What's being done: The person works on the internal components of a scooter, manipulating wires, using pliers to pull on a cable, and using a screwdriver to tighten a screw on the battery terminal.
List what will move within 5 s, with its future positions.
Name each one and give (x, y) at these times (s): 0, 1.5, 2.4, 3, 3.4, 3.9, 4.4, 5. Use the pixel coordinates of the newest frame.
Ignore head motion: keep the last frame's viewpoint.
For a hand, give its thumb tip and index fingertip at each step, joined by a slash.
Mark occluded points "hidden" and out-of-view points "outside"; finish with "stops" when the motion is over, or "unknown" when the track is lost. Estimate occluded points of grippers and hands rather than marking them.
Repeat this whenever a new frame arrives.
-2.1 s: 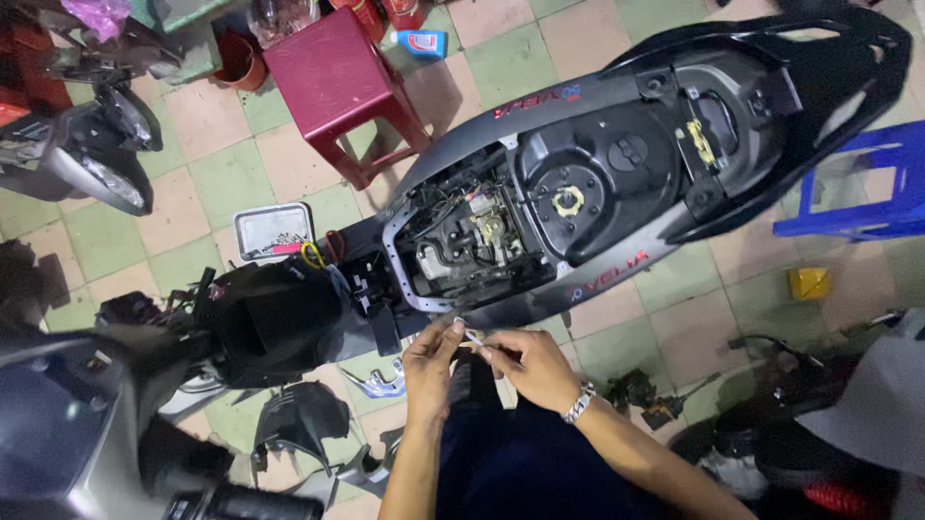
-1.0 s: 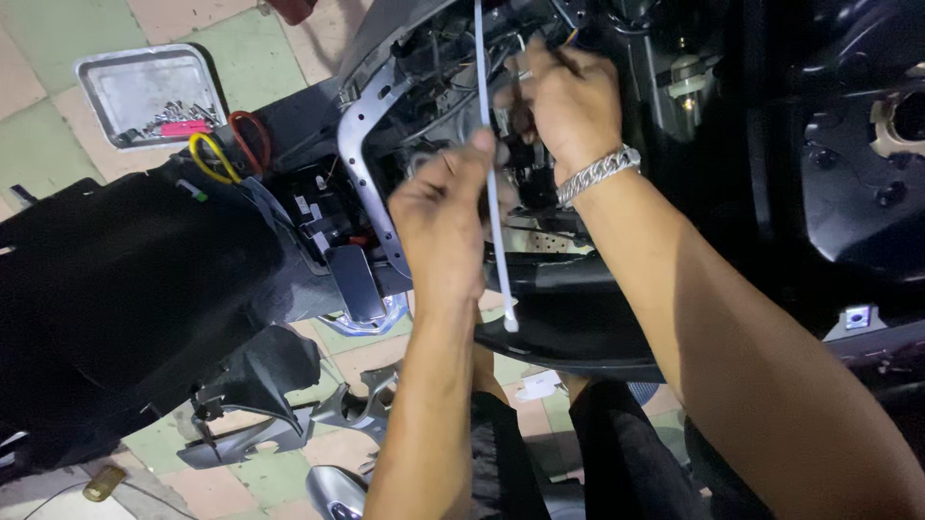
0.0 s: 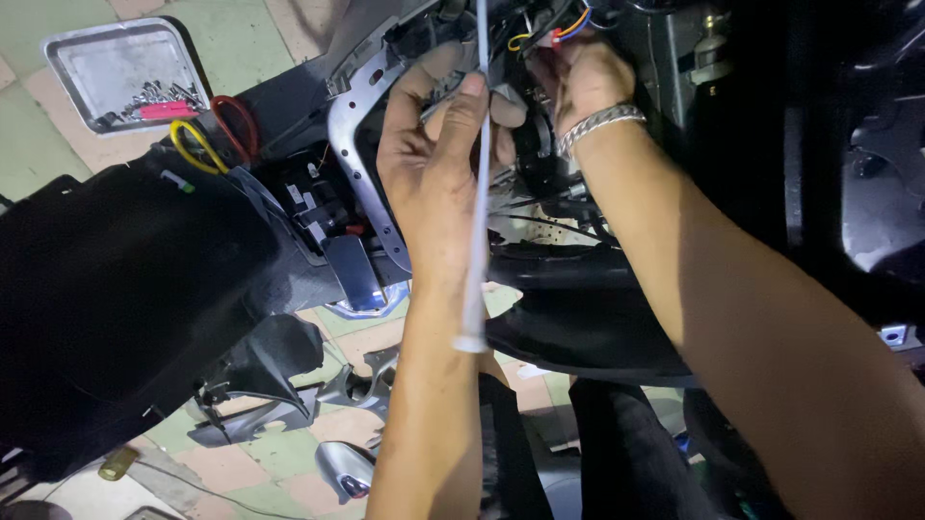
white zip tie: (481, 181) (522, 128) (490, 71) (513, 18) (503, 16) (493, 14) (486, 7) outside
left hand: (474, 69)/(463, 56) (514, 30)/(498, 16) outside outside outside outside outside outside
right hand: (582, 30)/(548, 24) outside (603, 38)/(574, 21) outside outside (550, 4)/(534, 12) (542, 5)/(530, 16) outside/(524, 3)

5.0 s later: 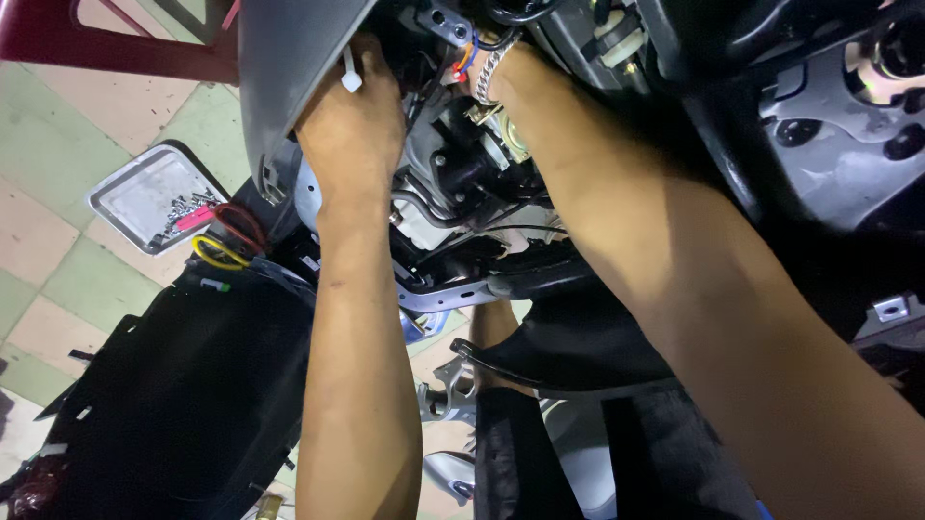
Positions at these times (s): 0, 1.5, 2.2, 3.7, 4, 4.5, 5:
left hand: (362, 39)/(355, 38) (363, 37)/(343, 28) (365, 50)/(365, 63) (376, 78)/(372, 65) (387, 106)/(376, 83) (371, 102)/(359, 93) (360, 103)/(351, 94)
right hand: (443, 7)/(440, 26) (427, 47)/(429, 37) (431, 60)/(433, 34) (455, 83)/(454, 85) (423, 89)/(427, 94) (429, 111)/(423, 115) (456, 99)/(458, 95)

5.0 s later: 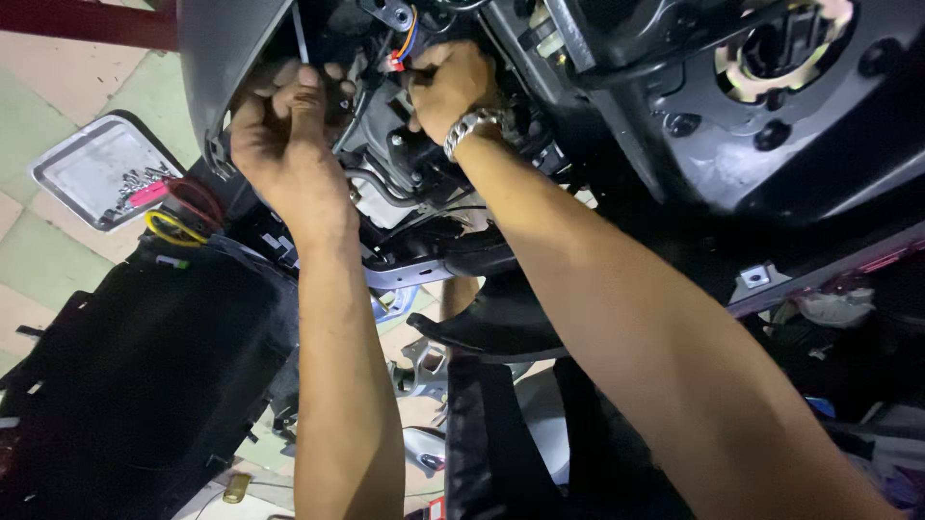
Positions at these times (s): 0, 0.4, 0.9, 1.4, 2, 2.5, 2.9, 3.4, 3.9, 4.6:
white zip tie: (301, 36) (299, 54) (298, 43) (382, 103) (390, 74) (397, 53) (401, 38) (397, 38) hidden hidden
left hand: (303, 78)/(294, 68) (303, 78)/(308, 83) (303, 80)/(305, 78) (392, 109)/(400, 111) (379, 73)/(375, 62) (367, 52)/(375, 41) (366, 65)/(381, 46) (372, 57)/(377, 49) (393, 103)/(384, 86) (345, 61)/(347, 63)
right hand: (406, 77)/(409, 74) (424, 45)/(426, 42) (374, 63)/(373, 51) (386, 55)/(366, 33) (416, 57)/(417, 56) (409, 49)/(415, 53) (407, 22)/(412, 21) (398, 43)/(404, 29) (396, 32)/(403, 24) (372, 76)/(376, 72)

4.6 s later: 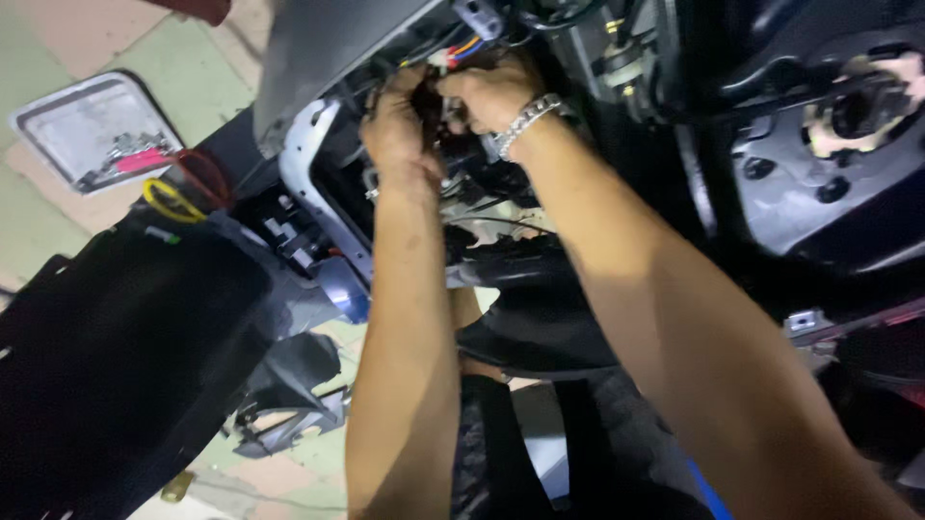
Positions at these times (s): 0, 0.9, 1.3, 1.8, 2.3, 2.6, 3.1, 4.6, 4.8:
white zip tie: hidden hidden (396, 70) (409, 69) (416, 72) (420, 73) (441, 73) (448, 90) (445, 95)
left hand: (413, 69)/(411, 70) (400, 65)/(376, 56) (406, 82)/(386, 79) (411, 79)/(390, 89) (412, 85)/(403, 63) (423, 111)/(414, 96) (444, 138)/(430, 125) (426, 88)/(414, 72) (420, 87)/(404, 74)
right hand: (439, 87)/(442, 84) (452, 59)/(439, 67) (437, 71)/(436, 75) (436, 74)/(436, 73) (432, 78)/(421, 77) (443, 91)/(428, 94) (441, 97)/(445, 98) (470, 49)/(471, 43) (462, 37)/(468, 42)

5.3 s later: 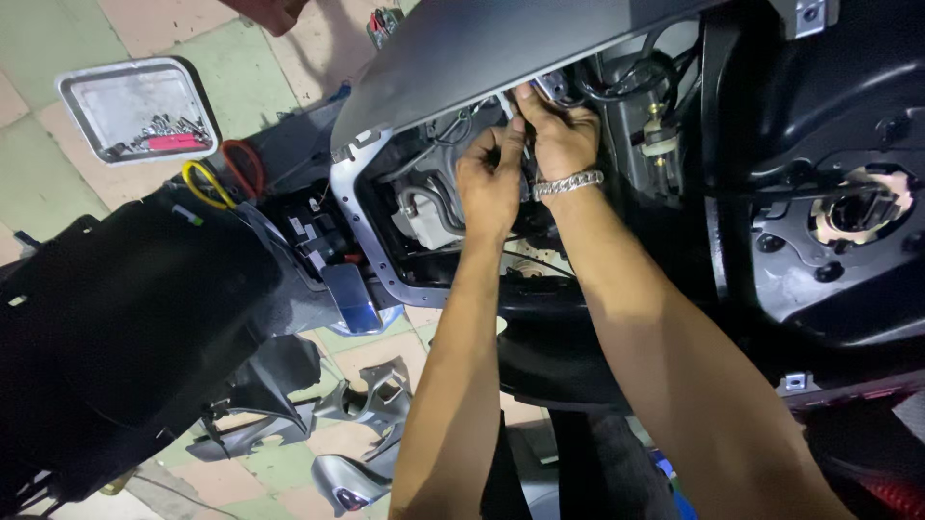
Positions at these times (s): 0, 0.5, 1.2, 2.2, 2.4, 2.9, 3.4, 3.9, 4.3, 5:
white zip tie: (509, 108) (502, 104) (498, 97) (492, 98) (504, 98) (499, 101) (479, 115) stops
scissors with red and yellow handles: (234, 188) (234, 188) (234, 188) (234, 188) (234, 188) (234, 188) (234, 188) (232, 198) (313, 305) (550, 269)
left hand: (518, 123)/(522, 148) (515, 126)/(505, 133) (504, 140)/(502, 120) (516, 167)/(507, 155) (519, 182)/(514, 166) (476, 226)/(466, 219) (306, 249)/(286, 257) (258, 213)/(231, 216) (308, 334)/(279, 323) (462, 174)/(452, 163)
right hand: (521, 86)/(526, 80) (521, 86)/(519, 88) (519, 85)/(513, 84) (498, 110)/(499, 109) (513, 119)/(506, 100) (500, 116)/(515, 122) (325, 328)/(336, 324) (316, 311)/(327, 303) (339, 380)/(269, 349) (530, 266)/(532, 269)

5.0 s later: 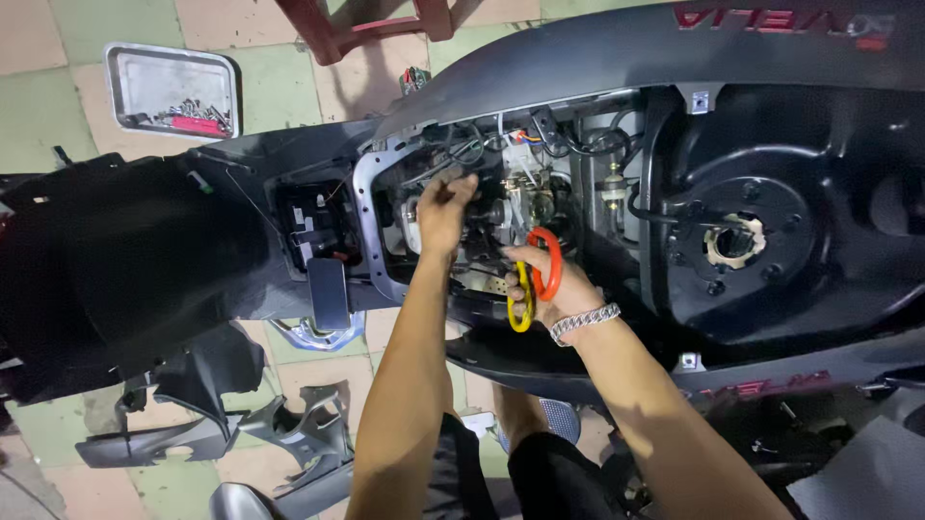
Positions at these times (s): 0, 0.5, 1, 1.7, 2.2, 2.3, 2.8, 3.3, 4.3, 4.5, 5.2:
scissors with red and yellow handles: (528, 260) (522, 244) (499, 193) (495, 186) (497, 242) (501, 243) (506, 247) (504, 253) (499, 249) (493, 252) (495, 258)
black cable loop: (460, 147) (431, 150) (446, 149) (446, 152) (446, 149) (453, 147) (428, 123) (432, 121) (440, 113) (441, 122) hidden
left hand: (468, 183)/(462, 174) (424, 154)/(418, 150) (450, 156)/(449, 169) (448, 162)/(447, 180) (441, 163)/(433, 160) (450, 166)/(448, 171) (422, 135)/(412, 130) (451, 133)/(422, 124) (412, 128)/(423, 119) (420, 131)/(431, 124) (444, 126)/(440, 125)
right hand: (513, 252)/(513, 259) (511, 230)/(506, 243) (496, 164)/(485, 186) (489, 161)/(485, 176) (478, 221)/(476, 243) (477, 231)/(484, 249) (484, 246)/(501, 263) (481, 257)/(500, 259) (478, 255)/(500, 246) (471, 258)/(494, 250) (473, 261)/(497, 260)

